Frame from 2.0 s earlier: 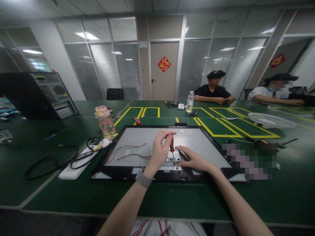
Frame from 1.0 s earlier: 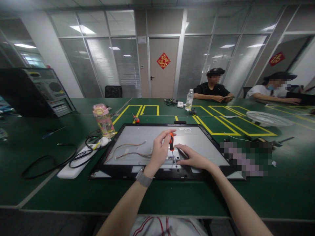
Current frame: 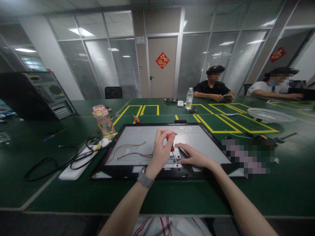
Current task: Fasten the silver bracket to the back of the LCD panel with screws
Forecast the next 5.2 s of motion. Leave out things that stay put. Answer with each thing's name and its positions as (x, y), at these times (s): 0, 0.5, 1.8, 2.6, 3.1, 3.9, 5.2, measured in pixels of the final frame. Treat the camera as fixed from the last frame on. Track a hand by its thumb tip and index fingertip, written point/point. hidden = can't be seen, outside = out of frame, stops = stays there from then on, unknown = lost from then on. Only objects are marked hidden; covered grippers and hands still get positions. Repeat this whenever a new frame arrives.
left hand: (171, 135)/(176, 135) (170, 136)/(175, 132) (171, 138)/(174, 134) (167, 136)/(173, 129) (169, 137)/(174, 130) stops

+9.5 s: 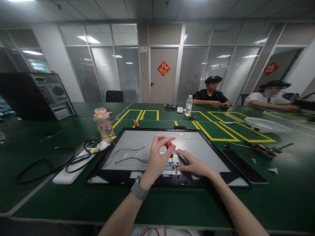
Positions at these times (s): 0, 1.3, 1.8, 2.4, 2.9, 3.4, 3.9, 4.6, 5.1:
orange and black screwdriver: (171, 152) (170, 152) (169, 152) (169, 151) (170, 152) (169, 151) (170, 154) (169, 150) (148, 144)
left hand: (172, 145)/(175, 139) (167, 143)/(173, 137) (169, 142)/(172, 137) (166, 141)/(172, 136) (167, 142)/(172, 136) (170, 146)/(173, 136) (172, 146)/(174, 141) (169, 145)/(169, 134) (149, 138)/(144, 132)

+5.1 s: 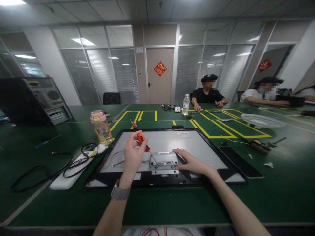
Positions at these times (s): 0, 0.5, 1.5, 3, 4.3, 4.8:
orange and black screwdriver: (146, 146) (149, 148) stops
left hand: (147, 139)/(141, 133) (150, 143)/(148, 135) (151, 142)/(153, 138) (147, 140)/(152, 137) (146, 140)/(151, 138) (146, 139)/(151, 135)

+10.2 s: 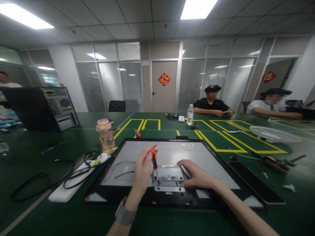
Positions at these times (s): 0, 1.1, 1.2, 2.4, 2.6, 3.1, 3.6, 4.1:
left hand: (151, 152)/(157, 147) (153, 153)/(157, 152) (153, 153)/(157, 151) (154, 153)/(156, 147) (152, 152)/(155, 146) (154, 153)/(158, 147) (157, 155)/(159, 150) (154, 153)/(157, 151)

